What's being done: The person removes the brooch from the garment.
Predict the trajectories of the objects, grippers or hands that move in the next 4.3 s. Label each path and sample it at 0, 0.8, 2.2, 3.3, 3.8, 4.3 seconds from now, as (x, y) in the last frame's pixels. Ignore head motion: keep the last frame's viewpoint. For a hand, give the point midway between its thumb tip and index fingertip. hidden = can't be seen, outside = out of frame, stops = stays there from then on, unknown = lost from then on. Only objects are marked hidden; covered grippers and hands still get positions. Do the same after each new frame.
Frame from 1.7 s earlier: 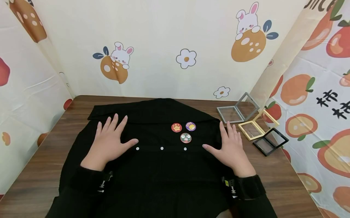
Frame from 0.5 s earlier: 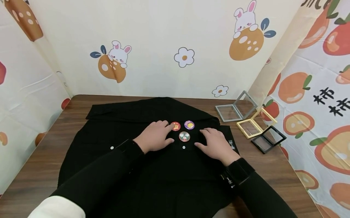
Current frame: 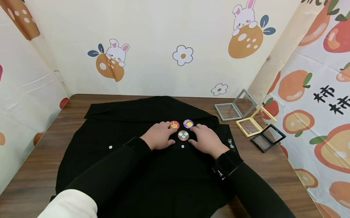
round white, green and red patterned badge: (183, 136) (183, 135) (183, 131) (182, 127) stops
right hand: (190, 136) (186, 138) (186, 133) (186, 129) stops

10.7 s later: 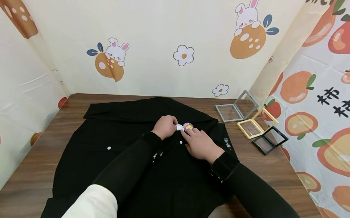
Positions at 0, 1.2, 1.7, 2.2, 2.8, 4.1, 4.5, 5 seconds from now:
round white, green and red patterned badge: (179, 128) (173, 129) (164, 128) (159, 129) (162, 132) (165, 134) (166, 136) (167, 136)
left hand: (176, 127) (171, 127) (160, 129) (154, 133) (157, 137) (160, 136) (161, 138) (162, 139)
right hand: (183, 139) (182, 141) (183, 141) (179, 135) (168, 137) stops

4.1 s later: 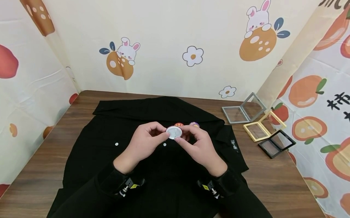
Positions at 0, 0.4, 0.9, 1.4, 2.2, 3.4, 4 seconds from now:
round white, green and red patterned badge: (174, 133) (175, 134) (176, 135) (177, 135) (176, 135) (176, 136) (180, 140)
left hand: (169, 134) (170, 136) (171, 138) (172, 138) (171, 137) (171, 136) (175, 141)

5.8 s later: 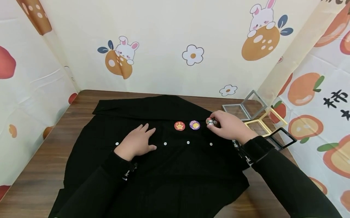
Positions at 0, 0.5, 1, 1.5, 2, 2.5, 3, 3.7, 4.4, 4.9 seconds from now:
round white, green and red patterned badge: (211, 122) (230, 114) (238, 113) (236, 113) (234, 113) (233, 116) (234, 117) stops
right hand: (210, 123) (229, 114) (239, 115) (238, 116) (237, 115) (236, 117) (237, 118) (218, 123) (197, 127) (195, 128)

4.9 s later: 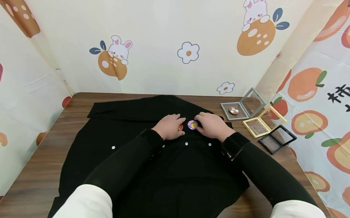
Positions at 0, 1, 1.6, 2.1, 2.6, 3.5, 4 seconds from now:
round purple and yellow badge: (192, 125) (193, 124) (193, 123) (192, 122) (192, 119) stops
right hand: (195, 124) (194, 126) (194, 125) (195, 123) (195, 120) (193, 115) (196, 118)

